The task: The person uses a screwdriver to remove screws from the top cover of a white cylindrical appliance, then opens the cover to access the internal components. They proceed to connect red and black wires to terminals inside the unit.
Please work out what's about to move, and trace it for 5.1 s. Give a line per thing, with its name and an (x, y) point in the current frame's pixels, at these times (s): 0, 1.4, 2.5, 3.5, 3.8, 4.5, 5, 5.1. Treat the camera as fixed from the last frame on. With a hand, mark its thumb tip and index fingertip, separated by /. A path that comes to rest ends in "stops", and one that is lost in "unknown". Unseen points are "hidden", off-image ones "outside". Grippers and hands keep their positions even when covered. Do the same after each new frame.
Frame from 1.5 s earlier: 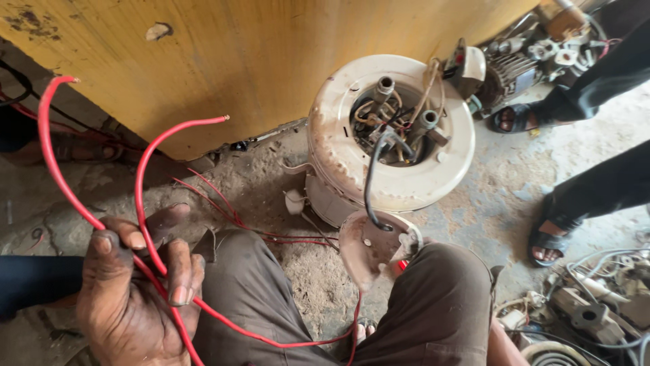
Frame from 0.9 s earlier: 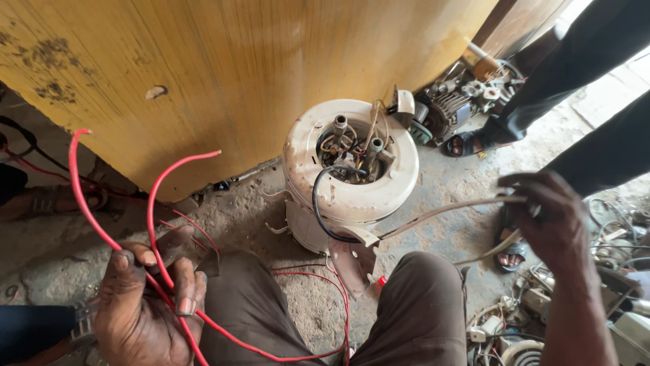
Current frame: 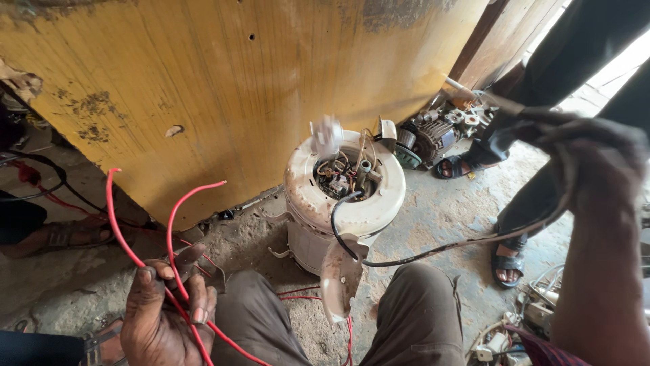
red test wire: (139, 264) (177, 247) (268, 239) (263, 245) stops
red test wire: (178, 280) (210, 271) (405, 227) (390, 241) stops
power cord with three-pin plug: (508, 107) (400, 149) stops
beige plastic dome cover: (341, 277) (323, 269) stops
left hand: (140, 276)/(165, 274) (175, 257)/(200, 256) (271, 252)/(274, 237) (263, 255)/(273, 234) stops
right hand: (569, 145)/(550, 148) (422, 162)/(420, 149) (407, 206)/(383, 194) (388, 212)/(368, 212) stops

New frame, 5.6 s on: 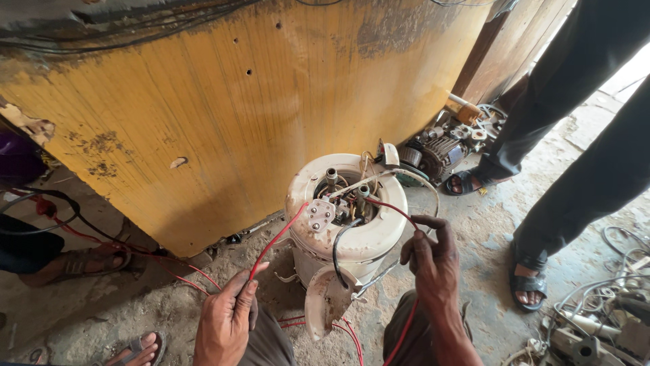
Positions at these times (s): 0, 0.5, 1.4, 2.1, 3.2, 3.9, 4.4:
red test wire: (254, 270) (257, 270) (257, 270) (256, 270) (242, 273) (270, 280) (271, 278)
red test wire: (420, 249) (423, 249) (403, 259) (403, 259) (417, 250) (403, 256) (406, 265)
left hand: (253, 282)/(265, 264) (257, 279)/(267, 262) (257, 281)/(266, 262) (256, 282)/(265, 262) (244, 285)/(264, 276) (270, 290)/(283, 275) (272, 289)/(285, 275)
right hand: (418, 232)/(414, 222) (418, 230)/(416, 219) (379, 216)/(381, 213) (378, 218)/(380, 213) (413, 230)/(411, 221) (397, 230)/(390, 215) (384, 221)/(376, 204)

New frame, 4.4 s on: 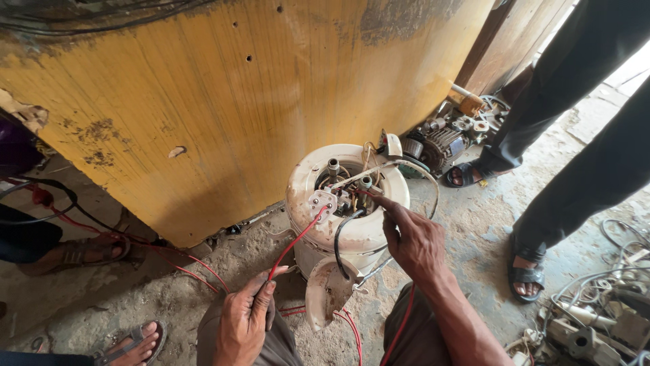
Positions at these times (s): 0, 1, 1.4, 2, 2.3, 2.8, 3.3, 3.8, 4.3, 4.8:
red test wire: (408, 259) (405, 260) (406, 260) (407, 259) (407, 259) (406, 259) (405, 262) (404, 268) (403, 268) (420, 267)
right hand: (387, 215)/(379, 197) (379, 215)/(373, 202) (380, 214)/(373, 201) (380, 213)/(375, 201) (381, 212)/(376, 201) (378, 212)/(373, 201) (379, 213)/(374, 202) (373, 201)/(373, 194) (369, 198)/(369, 191) (399, 207)/(398, 200)

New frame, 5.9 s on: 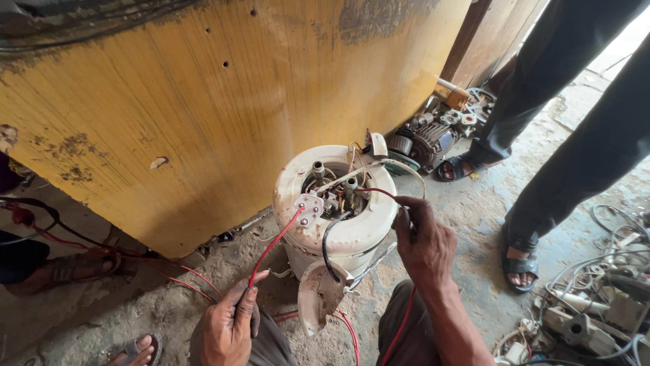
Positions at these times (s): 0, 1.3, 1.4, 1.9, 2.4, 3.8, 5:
red test wire: (252, 279) (473, 331) (490, 331) (487, 333) (473, 330) (475, 296) (474, 301)
red test wire: (414, 254) (475, 270) (490, 275) (482, 279) (467, 275) (450, 299) hidden
power cord with three-pin plug: (394, 163) (393, 163) (393, 162) (394, 162) (392, 164) (329, 234) (329, 234)
left hand: (252, 288)/(264, 272) (321, 236)/(269, 197) (323, 229)/(274, 189) (314, 227)/(275, 191) (318, 230)/(278, 188) (405, 236)/(411, 218) (396, 248)/(388, 240)
right hand: (401, 210)/(402, 200) (498, 261)/(517, 239) (514, 264)/(534, 244) (507, 266)/(522, 246) (485, 266)/(501, 243) (476, 272)/(484, 267) (348, 191)/(332, 167)

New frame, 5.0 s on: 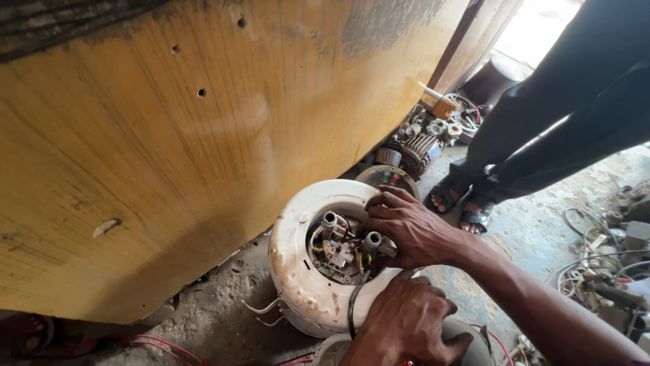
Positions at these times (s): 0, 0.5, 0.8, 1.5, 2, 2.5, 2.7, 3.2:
right hand: (382, 258)/(359, 226) (376, 251)/(358, 229) (384, 251)/(357, 232) (376, 255)/(360, 236) (373, 257)/(358, 237) (375, 263)/(356, 236) (377, 265)/(357, 241) (374, 261)/(357, 231)

